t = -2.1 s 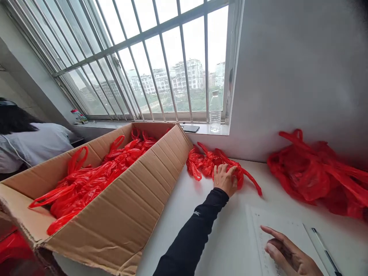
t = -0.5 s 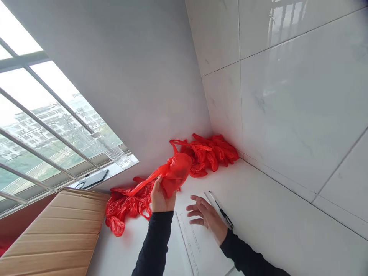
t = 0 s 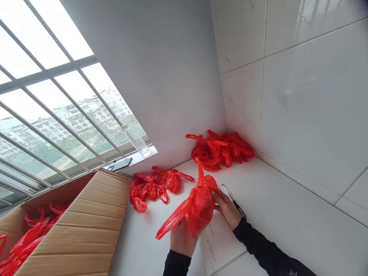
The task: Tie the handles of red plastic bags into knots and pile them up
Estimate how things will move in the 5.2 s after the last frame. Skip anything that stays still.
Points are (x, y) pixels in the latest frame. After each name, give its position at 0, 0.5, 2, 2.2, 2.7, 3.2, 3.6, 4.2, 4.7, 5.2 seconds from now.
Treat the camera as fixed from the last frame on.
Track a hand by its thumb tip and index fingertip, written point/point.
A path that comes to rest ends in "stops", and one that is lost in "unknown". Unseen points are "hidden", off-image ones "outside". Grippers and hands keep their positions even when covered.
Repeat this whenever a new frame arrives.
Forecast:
knotted red plastic bag: (200, 205) (198, 216) (198, 226) (198, 225) (198, 229) (199, 229) (200, 226) (199, 227) stops
right hand: (212, 191)/(205, 190) (205, 202)/(201, 202) (204, 210)/(205, 214) (205, 209)/(204, 213) (203, 215)/(204, 216) (205, 211)/(204, 213) (208, 206)/(204, 206) (204, 212)/(205, 213) (207, 214)/(201, 204) (206, 218)/(201, 206)

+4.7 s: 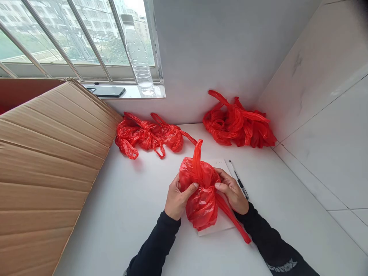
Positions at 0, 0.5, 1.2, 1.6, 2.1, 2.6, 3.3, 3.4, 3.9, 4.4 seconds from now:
left hand: (199, 184)/(195, 175) (197, 182)/(195, 176) (199, 183)/(195, 177) (197, 182)/(195, 185) (193, 180)/(192, 188) (193, 180)/(192, 180) (198, 185)/(194, 176) (195, 183)/(192, 176) (196, 184)/(193, 175) (198, 185)/(194, 173)
right hand: (215, 183)/(208, 171) (212, 187)/(207, 174) (208, 188)/(204, 176) (208, 184)/(205, 181) (207, 188)/(205, 182) (205, 190)/(203, 179) (206, 188)/(204, 173) (206, 190)/(205, 171) (206, 188)/(206, 169) (210, 183)/(209, 167)

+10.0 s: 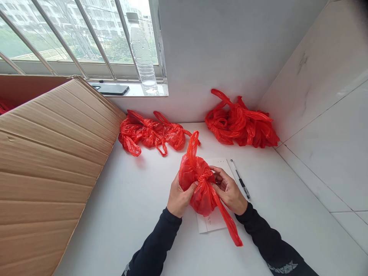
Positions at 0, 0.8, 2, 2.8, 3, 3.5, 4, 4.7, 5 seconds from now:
right hand: (210, 183)/(207, 169) (213, 181)/(207, 169) (210, 181)/(207, 168) (211, 185)/(207, 167) (209, 188)/(208, 167) (208, 187)/(207, 168) (208, 190)/(207, 168) (208, 186)/(208, 167) (209, 185)/(209, 167)

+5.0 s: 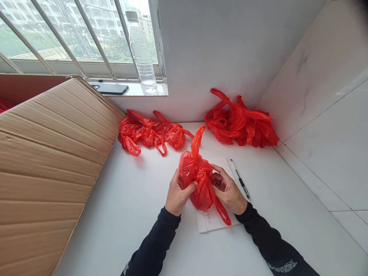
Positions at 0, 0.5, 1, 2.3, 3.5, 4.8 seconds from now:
left hand: (198, 181)/(192, 166) (198, 182)/(193, 166) (199, 182)/(194, 166) (203, 187)/(196, 167) (196, 180)/(192, 166) (179, 183)/(175, 175)
right hand: (208, 184)/(208, 166) (208, 186)/(207, 167) (207, 185)/(207, 167) (205, 188)/(210, 161) (207, 186)/(205, 184) (208, 197)/(203, 183)

